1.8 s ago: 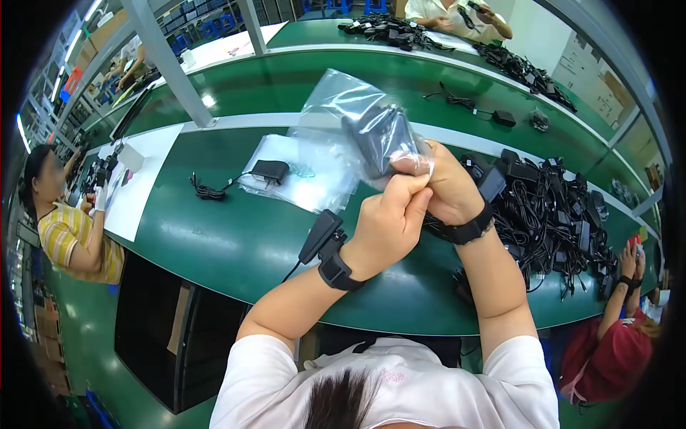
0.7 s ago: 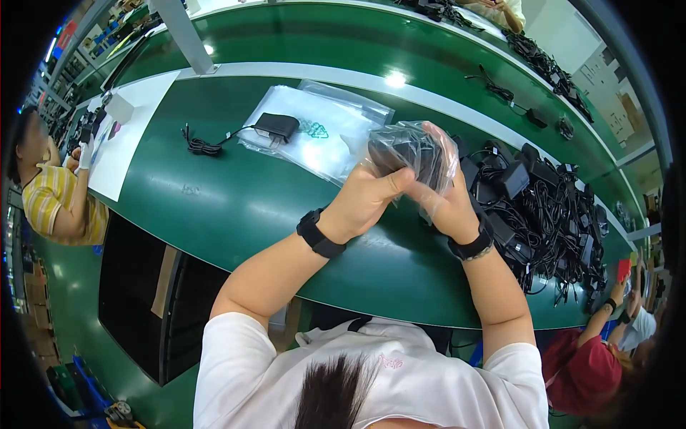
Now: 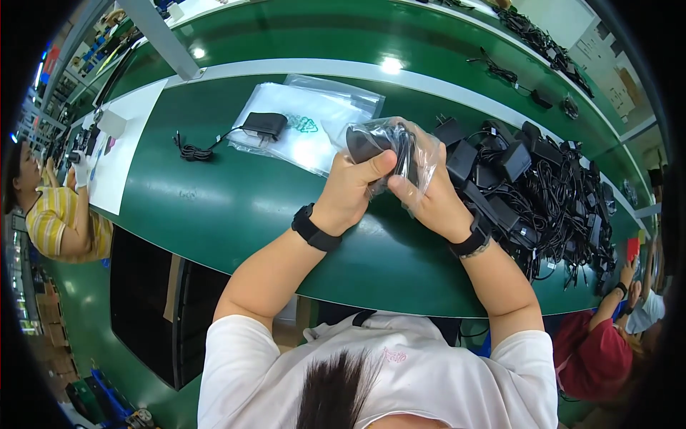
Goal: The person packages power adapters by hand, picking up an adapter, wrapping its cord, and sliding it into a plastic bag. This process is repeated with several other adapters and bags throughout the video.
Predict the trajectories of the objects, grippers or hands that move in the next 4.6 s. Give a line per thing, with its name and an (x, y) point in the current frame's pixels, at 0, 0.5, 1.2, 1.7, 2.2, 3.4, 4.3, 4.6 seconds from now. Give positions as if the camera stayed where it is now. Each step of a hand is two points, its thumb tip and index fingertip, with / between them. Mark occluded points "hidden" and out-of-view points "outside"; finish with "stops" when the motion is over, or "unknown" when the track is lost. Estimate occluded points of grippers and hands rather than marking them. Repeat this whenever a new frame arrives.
black power adapter in clear bag: (386, 150) (361, 135) (371, 128) (383, 144) (415, 163) (409, 158) (392, 160) (392, 152)
left hand: (390, 153)/(395, 136) (345, 119)/(364, 119) (356, 131)/(372, 123) (385, 158)/(387, 127) (419, 171)/(419, 149) (374, 169)/(368, 149) (362, 133)/(375, 149) (391, 142)/(384, 118)
right hand: (386, 181)/(395, 127) (397, 171)/(395, 140) (464, 135)/(449, 143) (439, 142)/(391, 124) (449, 149)/(443, 140) (415, 149)/(412, 142) (408, 141)/(388, 148) (420, 152)/(410, 144)

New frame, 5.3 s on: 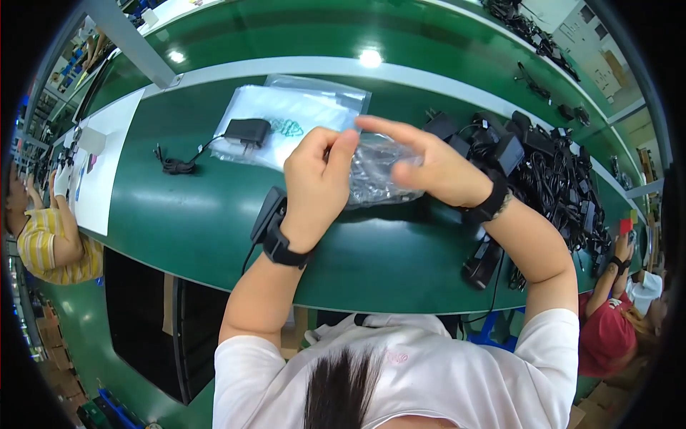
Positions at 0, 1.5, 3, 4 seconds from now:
black power adapter in clear bag: (377, 174) (553, 116) stops
black power adapter with cord: hidden (425, 187) (368, 148) (288, 139)
left hand: (353, 135)/(350, 151) (403, 196)/(455, 188) (377, 141)/(355, 126) (338, 134)/(270, 113)
right hand: (391, 166)/(360, 124) (431, 187)/(390, 172) (417, 156)/(398, 124) (389, 184)/(371, 217)

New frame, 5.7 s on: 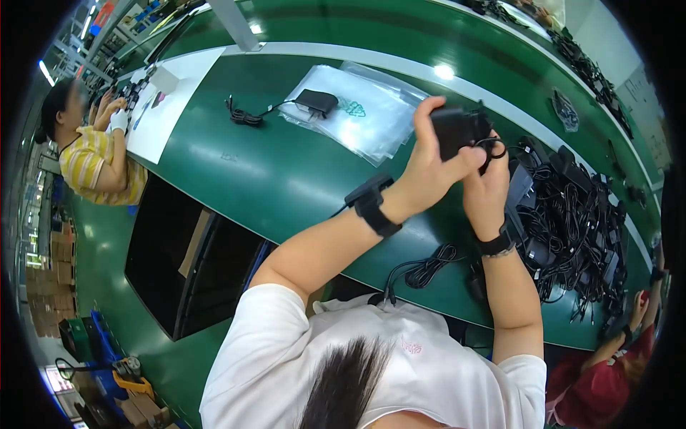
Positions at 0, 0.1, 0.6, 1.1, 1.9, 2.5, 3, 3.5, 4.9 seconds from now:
black power adapter with cord: (459, 131) (480, 115) (494, 122) (488, 123) (484, 126) (468, 120) (425, 161) (439, 140) (392, 125)
clear plastic bag: (352, 113) (352, 113) (352, 113) (364, 112) (411, 159) (409, 166) (400, 159) (422, 124) (404, 114)
left hand: (479, 156)/(445, 98) (468, 129)/(447, 90) (391, 130)/(385, 128) (364, 107)/(357, 103) (439, 153)/(419, 138) (422, 142)/(411, 143) (397, 112)/(399, 130) (439, 156)/(428, 139) (430, 147)/(429, 142)
right hand: (461, 149)/(477, 129) (494, 131)/(485, 131) (507, 130)/(497, 137) (502, 131)/(493, 136) (502, 132)/(476, 136) (495, 130)/(466, 129) (435, 178)/(449, 142) (443, 136)/(446, 137) (409, 141)/(413, 116)

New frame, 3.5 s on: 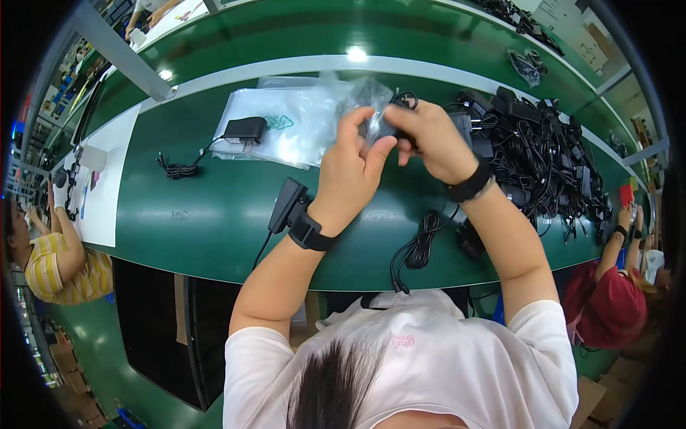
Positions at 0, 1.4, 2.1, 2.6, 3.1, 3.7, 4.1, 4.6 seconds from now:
black power adapter with cord: (384, 123) (331, 124) (336, 110) (353, 100) (323, 127) (328, 128) (287, 117) (318, 123)
clear plastic bag: (362, 113) (348, 109) (341, 115) (362, 103) (341, 128) (366, 132) (310, 120) (339, 114)
left hand: (389, 139)/(373, 126) (378, 133)/(375, 129) (323, 105)/(337, 100) (336, 126)/(341, 120) (327, 116)/(332, 100) (350, 143)/(343, 103) (301, 119)/(290, 95) (321, 122)/(319, 93)
right hand: (386, 118)/(388, 117) (354, 134)/(349, 108) (353, 126)/(352, 103) (369, 111)/(363, 94) (348, 144)/(337, 113) (354, 149)/(341, 129) (368, 119)/(365, 87) (401, 64)/(398, 67)

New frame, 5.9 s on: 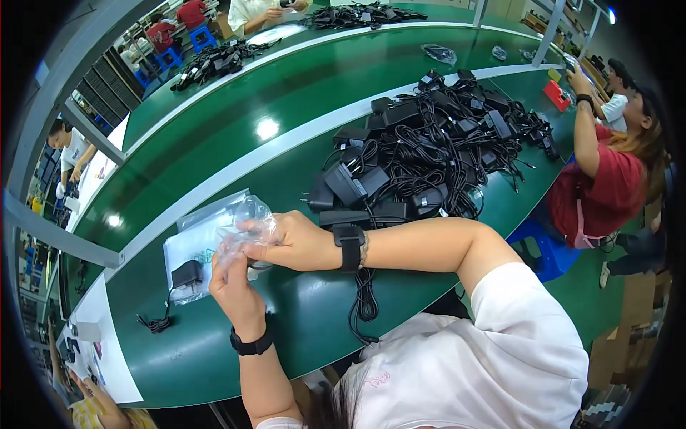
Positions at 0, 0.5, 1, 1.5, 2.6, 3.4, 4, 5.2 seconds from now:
black power adapter with cord: (244, 249) (262, 247) (253, 253) (248, 246) (271, 143) (275, 162) stops
clear plastic bag: (244, 236) (258, 238) (249, 244) (244, 240) (268, 144) (274, 162) stops
black power adapter with cord: hidden hidden hidden hidden hidden (318, 179) (309, 179) (178, 181)
left hand: (238, 257)/(236, 243) (234, 253)/(238, 246) (241, 251)/(241, 245) (250, 255)/(233, 236) (215, 250)/(204, 248) (244, 240)/(233, 237) (246, 221)/(258, 203) (141, 218)/(140, 198)
right hand: (252, 255)/(243, 238) (260, 231)/(253, 238) (257, 231)/(254, 234) (257, 223)/(254, 230) (279, 149)/(272, 146) (338, 181)/(305, 162) (332, 198)/(299, 148) (289, 239)/(272, 226)

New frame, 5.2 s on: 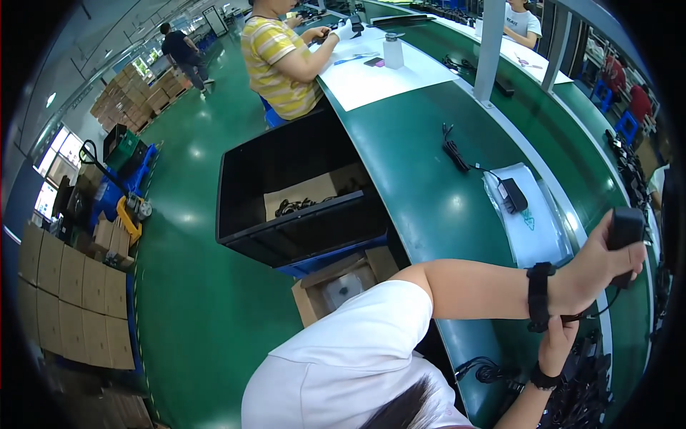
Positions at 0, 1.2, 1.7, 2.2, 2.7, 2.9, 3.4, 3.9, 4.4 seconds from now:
black power adapter with cord: (625, 238) (556, 282) (550, 257) (555, 268) (557, 281) (562, 281) (589, 292) stops
clear plastic bag: (527, 218) (527, 218) (527, 218) (527, 218) (527, 218) (527, 218) (527, 218) (529, 232) (549, 268)
left hand: (642, 250)/(635, 225) (561, 306)/(568, 279) (561, 273)/(567, 240) (567, 287)/(568, 259) (563, 301)/(566, 273) (570, 301)/(573, 268) (532, 269)/(533, 245) (533, 237)/(524, 236) (549, 307)/(540, 289)
right hand: (558, 313)/(564, 294) (550, 310)/(579, 276) (571, 296)/(544, 296) (565, 304)/(567, 285) (571, 307)/(578, 286) (553, 307)/(574, 284) (591, 300)/(588, 295) stops

